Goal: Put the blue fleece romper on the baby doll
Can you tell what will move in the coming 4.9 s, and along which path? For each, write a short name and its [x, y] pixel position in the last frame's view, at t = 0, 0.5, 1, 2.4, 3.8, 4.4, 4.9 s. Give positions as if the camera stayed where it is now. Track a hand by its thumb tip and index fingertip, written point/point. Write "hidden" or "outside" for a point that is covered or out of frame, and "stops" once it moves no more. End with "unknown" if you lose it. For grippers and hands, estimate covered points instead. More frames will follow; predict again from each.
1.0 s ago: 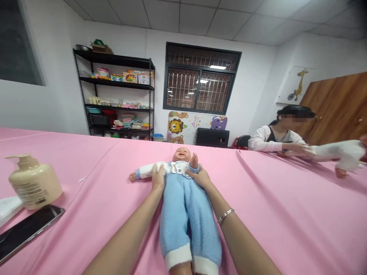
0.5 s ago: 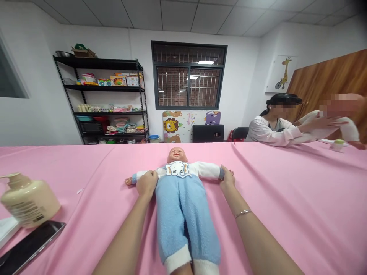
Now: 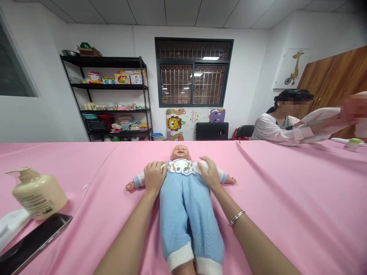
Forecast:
left hand: [166, 166]/[164, 165] [167, 170]/[166, 162] [168, 172]/[174, 165] [165, 168]/[171, 163] [168, 157]/[166, 161] unknown
right hand: [199, 165]/[200, 159] [181, 174]/[187, 182] [181, 178]/[186, 180] [184, 180]/[175, 173] [183, 177]/[176, 169] [184, 175]/[178, 169] [201, 166]/[200, 166]

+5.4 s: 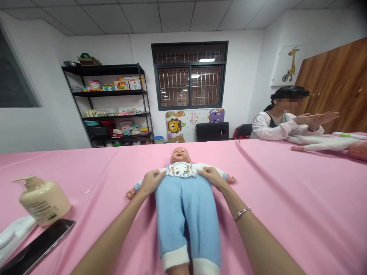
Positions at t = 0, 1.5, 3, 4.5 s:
blue fleece romper: [185, 209] [176, 201] [181, 196] [178, 192]
left hand: [167, 173]/[163, 181] [159, 174]/[158, 172] [163, 178]/[162, 179] [161, 179]/[162, 182]
right hand: [195, 173]/[205, 177] [186, 267]/[193, 253] [197, 175]/[197, 177] [196, 177]/[194, 180]

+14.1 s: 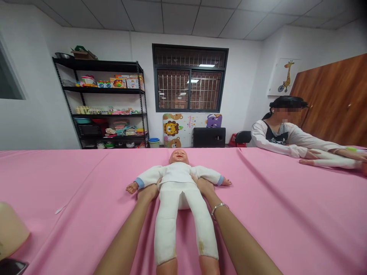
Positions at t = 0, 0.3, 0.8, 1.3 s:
left hand: [162, 179]/[154, 183] [149, 182]/[145, 180] [122, 193]/[115, 189] [106, 228]/[102, 215]
right hand: [194, 182]/[196, 181] [202, 180]/[204, 177] [230, 188]/[232, 181] [250, 220]/[250, 206]

